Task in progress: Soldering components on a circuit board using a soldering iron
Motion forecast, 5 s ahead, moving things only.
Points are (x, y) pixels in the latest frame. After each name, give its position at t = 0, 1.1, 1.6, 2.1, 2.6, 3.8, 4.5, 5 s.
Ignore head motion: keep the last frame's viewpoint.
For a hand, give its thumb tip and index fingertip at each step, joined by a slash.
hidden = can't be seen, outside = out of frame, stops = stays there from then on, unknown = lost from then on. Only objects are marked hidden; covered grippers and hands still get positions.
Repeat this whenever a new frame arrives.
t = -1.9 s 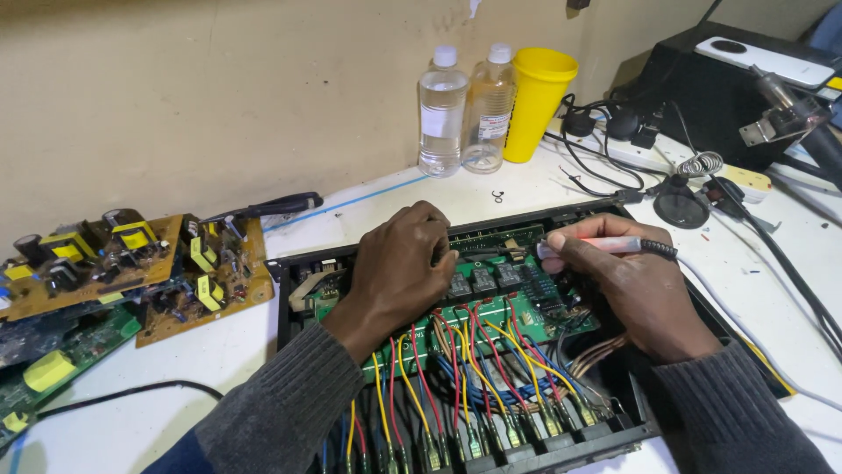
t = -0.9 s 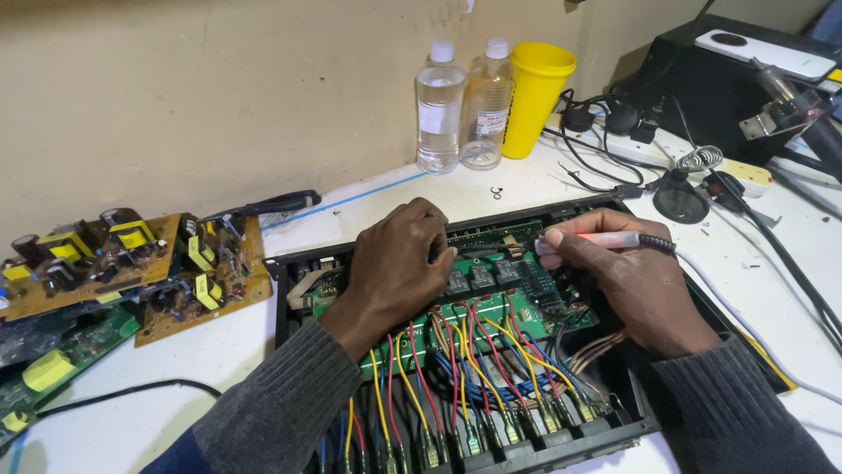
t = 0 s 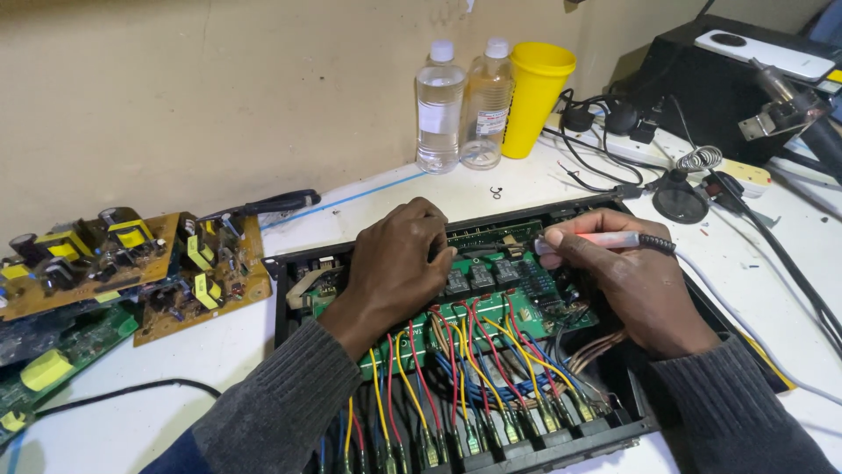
soldering iron with translucent handle: (580, 240) (583, 239) (581, 241) (606, 237) (590, 246) (521, 250) (503, 256) (505, 258)
small white spool of solder wire: hidden hidden hidden (413, 256) (388, 238) (347, 248) (344, 255) (347, 261)
left hand: (450, 255)/(435, 259) (449, 255)/(434, 263) (450, 257)/(433, 265) (448, 262)/(427, 269) (425, 228)/(409, 248) (367, 255)/(364, 259) (364, 259)/(353, 271) (364, 263)/(355, 272)
right hand: (550, 235)/(554, 243) (552, 234)/(557, 242) (551, 235)/(554, 242) (578, 226)/(579, 236) (563, 243)/(558, 234) (502, 253)/(496, 244) (487, 261)/(479, 249) (486, 263)/(479, 249)

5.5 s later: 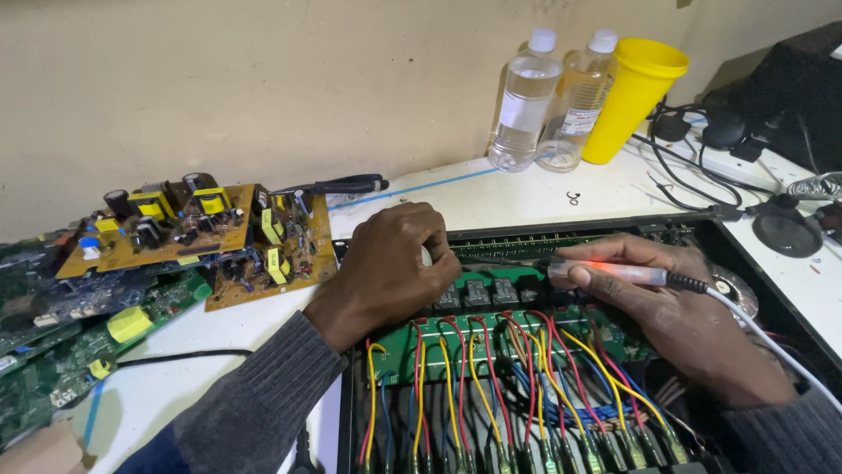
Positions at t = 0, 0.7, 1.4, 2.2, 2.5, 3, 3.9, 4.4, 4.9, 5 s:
soldering iron with translucent handle: (595, 270) (595, 270) (594, 270) (595, 269) (594, 268) (596, 271) (567, 298) stops
small white spool of solder wire: (425, 257) (425, 257) (422, 255) (424, 257) (418, 251) (412, 244) (418, 251) stops
right hand: (574, 274)/(563, 259) (574, 275)/(562, 258) (575, 276)/(564, 258) (574, 275)/(563, 258) (574, 273)/(564, 260) (576, 276)/(564, 260) (546, 302)/(527, 281) (545, 297)/(529, 285) (545, 297)/(532, 275) (549, 294)/(530, 275)

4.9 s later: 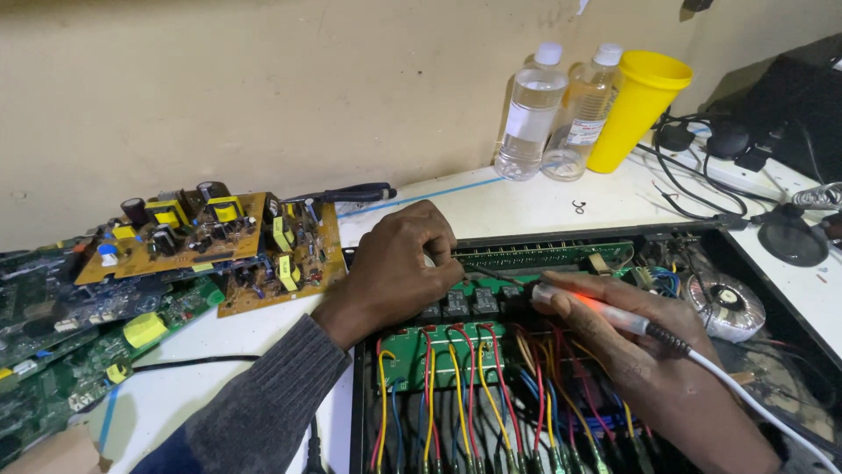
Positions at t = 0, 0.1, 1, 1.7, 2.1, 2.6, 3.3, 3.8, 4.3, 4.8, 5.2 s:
small white spool of solder wire: (428, 261) (428, 260) (405, 238) (417, 249) hidden hidden hidden hidden hidden hidden hidden
left hand: (445, 266)/(432, 273) (446, 266)/(431, 275) (441, 247)/(432, 259) (445, 260)/(430, 270) stops
right hand: (555, 304)/(541, 283) (559, 302)/(540, 283) (557, 307)/(539, 289) (564, 312)/(543, 295) (562, 312)/(535, 295) (562, 320)/(536, 301) (559, 327)/(536, 293) (564, 323)/(539, 297) (556, 310)/(542, 289) (562, 301)/(542, 287) (570, 301)/(555, 288)

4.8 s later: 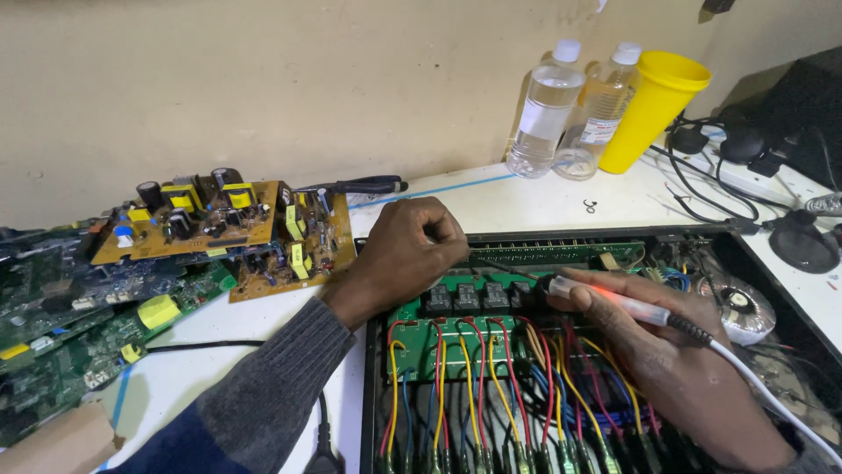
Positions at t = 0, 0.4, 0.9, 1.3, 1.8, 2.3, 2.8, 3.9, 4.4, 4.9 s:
soldering iron with translucent handle: (593, 294) (599, 297) (595, 296) (602, 300) (598, 302) (630, 256) (622, 262) (628, 266) stops
small white spool of solder wire: hidden hidden hidden hidden (422, 246) (415, 265) (411, 240) (432, 243) stops
left hand: (456, 249)/(445, 260) (456, 249)/(445, 262) (455, 250)/(446, 260) (453, 249)/(440, 260) (445, 254)/(432, 262) (439, 234)/(425, 249) (445, 248)/(436, 258) (456, 249)/(448, 261) stops
right hand: (576, 296)/(556, 282) (584, 297)/(568, 284) (579, 300)/(559, 285) (583, 301)/(567, 283) (575, 305)/(559, 291) (593, 267)/(596, 240) (607, 261)/(596, 263) (603, 265)/(601, 258) (603, 261)/(601, 262) (609, 257)/(602, 257)

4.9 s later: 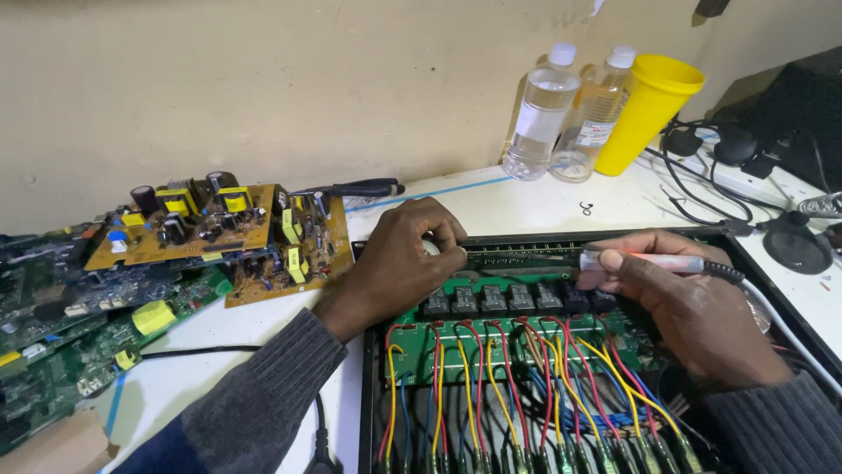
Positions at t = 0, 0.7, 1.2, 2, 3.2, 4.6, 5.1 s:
soldering iron with translucent handle: (625, 261) (641, 263) (638, 262) (649, 264) (652, 261) (649, 268) (648, 267)
right hand: (606, 258)/(598, 258) (624, 257)/(627, 265) (618, 259)/(619, 261) (633, 261)/(629, 263) (640, 258)/(632, 257) (632, 261)/(628, 263) (629, 260)/(624, 261)

